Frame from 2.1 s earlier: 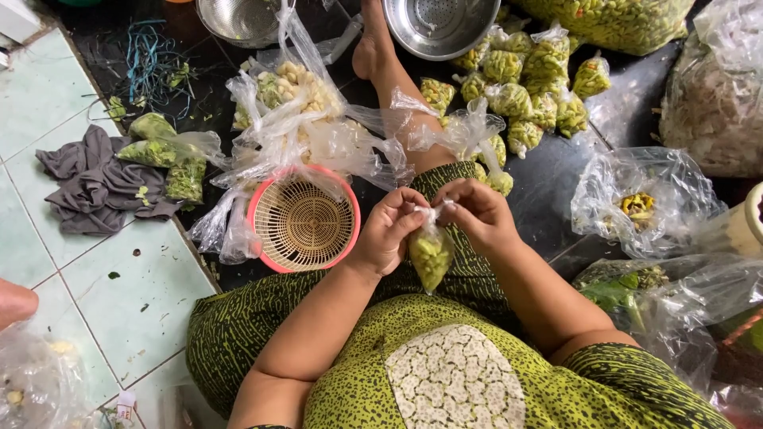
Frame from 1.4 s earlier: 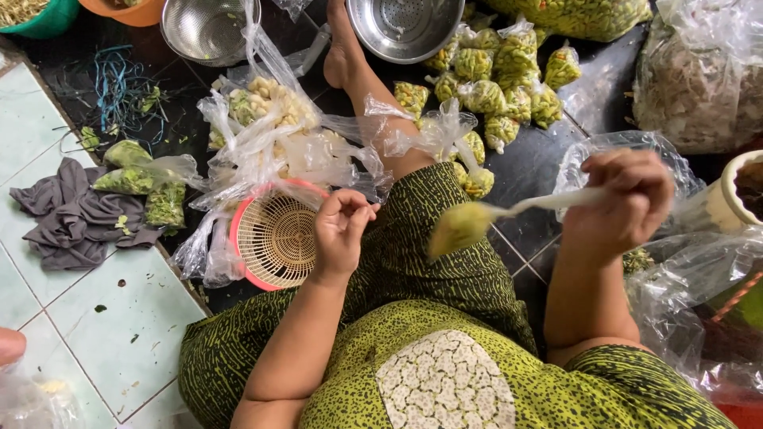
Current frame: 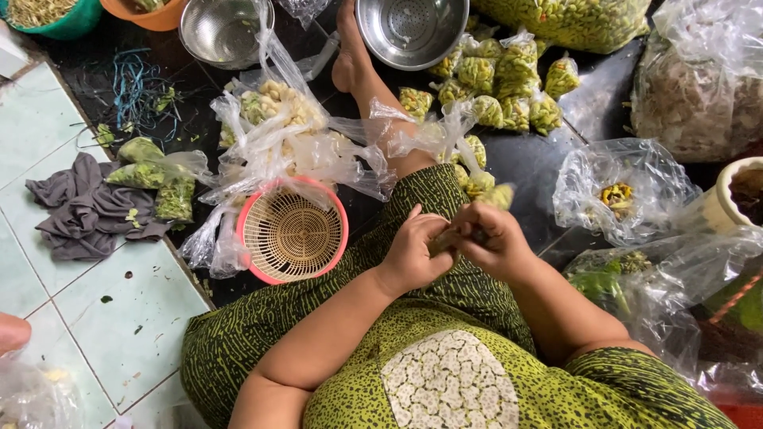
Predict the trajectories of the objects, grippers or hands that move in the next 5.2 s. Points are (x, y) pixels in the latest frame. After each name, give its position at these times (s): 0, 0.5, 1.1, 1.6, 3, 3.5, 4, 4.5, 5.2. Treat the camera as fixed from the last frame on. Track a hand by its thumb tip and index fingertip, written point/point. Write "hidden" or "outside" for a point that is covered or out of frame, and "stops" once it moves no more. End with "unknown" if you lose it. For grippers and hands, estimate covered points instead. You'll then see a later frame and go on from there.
small bag of green vegetables: (486, 111) (486, 111) (486, 111) (478, 105) (424, 244) (417, 241) (480, 191) (509, 133) hidden
small bag of green vegetables: (415, 102) (415, 102) (415, 102) (415, 102) (415, 102) (415, 102) (415, 102) (415, 99) (529, 127)
left hand: (454, 249)/(451, 245) (450, 234)/(454, 229) (433, 221)/(435, 213) (420, 218)/(423, 211) (426, 224)/(420, 225) (424, 240)/(423, 229) (339, 189)/(342, 197) (352, 190)/(352, 198) (365, 195)/(365, 202)
right hand: (448, 238)/(460, 237) (571, 192)/(589, 191) (473, 182)/(470, 167) (473, 116)/(473, 103) (425, 227)/(432, 232) (429, 226)/(435, 233) (603, 121)/(612, 125) (424, 121)/(408, 107) (562, 125)/(567, 109)

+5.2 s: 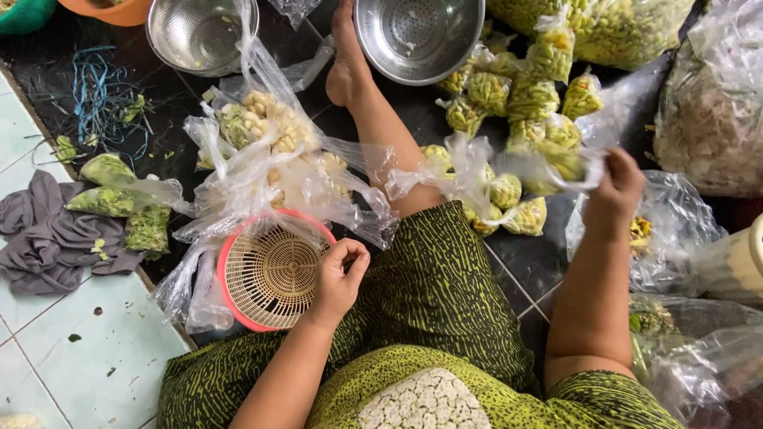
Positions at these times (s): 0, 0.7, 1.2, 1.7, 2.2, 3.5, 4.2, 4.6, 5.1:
small bag of green vegetables: (551, 167) (546, 205) hidden hidden hidden hidden hidden hidden hidden
small bag of green vegetables: (551, 52) (551, 52) (558, 51) (423, 220) (442, 317) hidden (547, 325) stops
small bag of green vegetables: (564, 132) (564, 132) (564, 132) (564, 132) (564, 132) (560, 118) (454, 335) (436, 335) (438, 337)
left hand: (367, 252)/(367, 258) (365, 262)/(366, 264) (361, 258)/(361, 258) (424, 263)/(408, 216) (427, 301)/(425, 280) (396, 256)/(401, 246) (440, 314)/(437, 306) (432, 324)/(439, 313) (447, 331)/(443, 327)
right hand: (589, 168)/(596, 152) (480, 222)/(469, 195) (547, 74)/(549, 53) (440, 258)/(444, 258) (422, 303)/(419, 306) (577, 112)/(580, 114) (448, 322)/(448, 310) (439, 319)/(449, 320) (441, 336)/(452, 342)

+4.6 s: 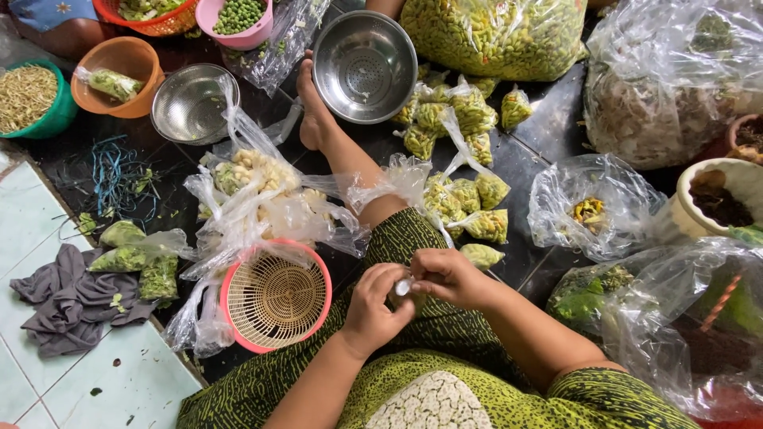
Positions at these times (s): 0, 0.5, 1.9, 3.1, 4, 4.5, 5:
small bag of green vegetables: (410, 300) (410, 300) (516, 175) hidden hidden hidden hidden
small bag of green vegetables: hidden hidden hidden (381, 245) (380, 289) hidden hidden
left hand: (405, 291)/(408, 279) (418, 295)/(413, 290) (359, 280)/(358, 285) (399, 260)/(370, 222) (384, 275)/(381, 281) (308, 256)/(311, 257) (304, 254)/(308, 253)
right hand: (409, 284)/(418, 284) (409, 294)/(420, 297) (545, 182)/(538, 191) (407, 247)/(413, 253) (386, 279)/(401, 269) (423, 99)/(427, 94) (421, 136)/(422, 138)

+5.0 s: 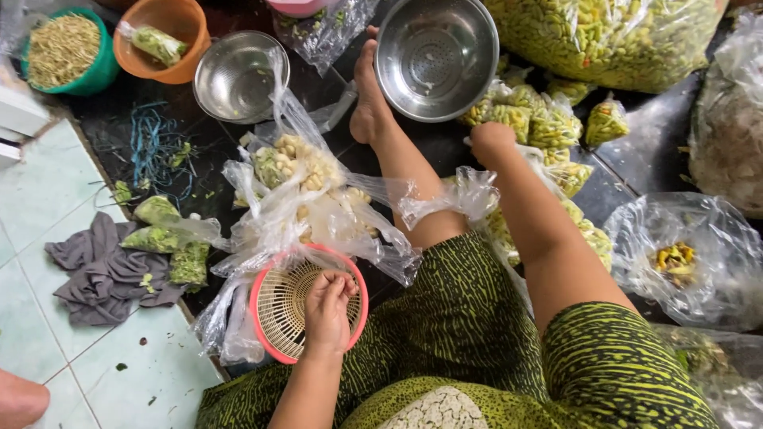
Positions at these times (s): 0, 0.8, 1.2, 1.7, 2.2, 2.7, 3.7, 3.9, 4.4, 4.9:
small bag of green vegetables: (482, 148) (445, 312) (424, 358) (428, 371) hidden hidden hidden hidden hidden hidden
small bag of green vegetables: hidden hidden hidden hidden hidden hidden (425, 352) (418, 366) (430, 354) (460, 369)
left hand: (342, 280)/(347, 280) (467, 317)/(450, 303) (447, 383)/(428, 330) (422, 367)/(404, 371) (374, 295)/(378, 298) (383, 277)/(385, 280) (412, 327)/(422, 307) (409, 327)/(422, 318) (415, 331)/(418, 326) (476, 347)/(469, 319)
right hand: (482, 149)/(482, 150) (453, 327)/(446, 305) (431, 349)/(436, 349) (526, 317)/(518, 309) (682, 179)/(682, 190) (515, 124)/(530, 118) (431, 316)/(428, 273) (423, 324)/(421, 306) (445, 343)/(453, 337) (470, 336)/(475, 334)

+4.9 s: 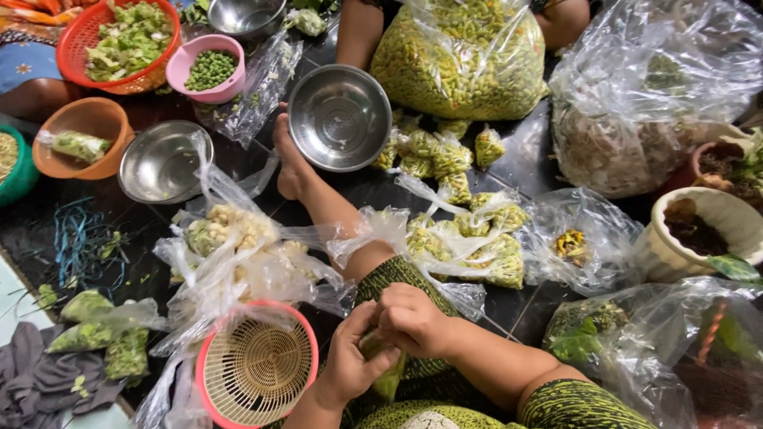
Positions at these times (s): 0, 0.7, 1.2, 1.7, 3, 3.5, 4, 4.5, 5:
large steel colander bowl: (340, 118) (340, 118) (340, 118) (340, 118) (340, 118) (340, 118) (356, 99) (244, 198) outside
small bag of green vegetables: (385, 367) (516, 209) hidden hidden hidden hidden hidden hidden hidden
small bag of green vegetables: (488, 148) (488, 148) (473, 141) (385, 307) (408, 167) hidden hidden hidden hidden
left hand: (397, 344)/(391, 323) (379, 272)/(387, 266) (379, 275)/(383, 269) (412, 325)/(385, 275) (315, 315)/(318, 309) (311, 310)/(316, 306) (319, 308)/(320, 304) (238, 336)/(230, 323) outside
right hand: (381, 331)/(392, 331) (565, 97)/(571, 103) (474, 145)/(485, 145) (398, 327)/(387, 256) (425, 148)/(422, 159) (392, 146)/(390, 149) (381, 133)/(383, 130) (313, 193)/(318, 188) (349, 144)/(344, 136)

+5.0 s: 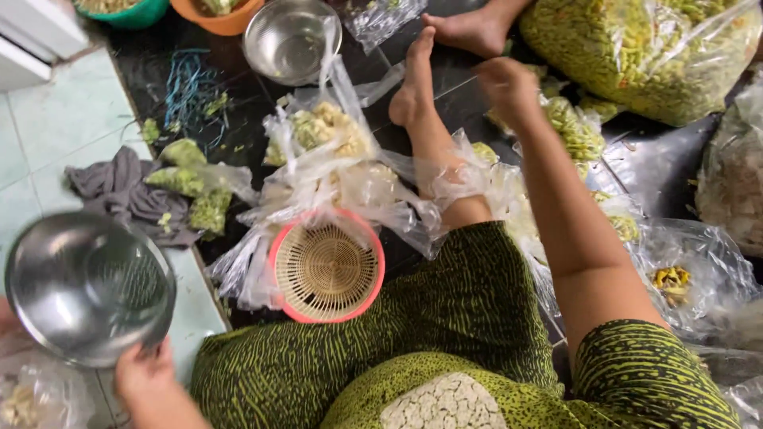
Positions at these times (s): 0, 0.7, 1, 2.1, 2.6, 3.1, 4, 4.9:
large steel colander bowl: (91, 288) (121, 300) (135, 305) (132, 314) stops
small bag of green vegetables: hidden (512, 107) (539, 72) (409, 338) hidden hidden hidden hidden
right hand: (477, 74)/(476, 63) (543, 78)/(542, 86) (559, 83)/(559, 88) (541, 317)/(533, 315) (600, 146)/(591, 145) (575, 158)/(578, 153) outside (544, 98)/(547, 101)

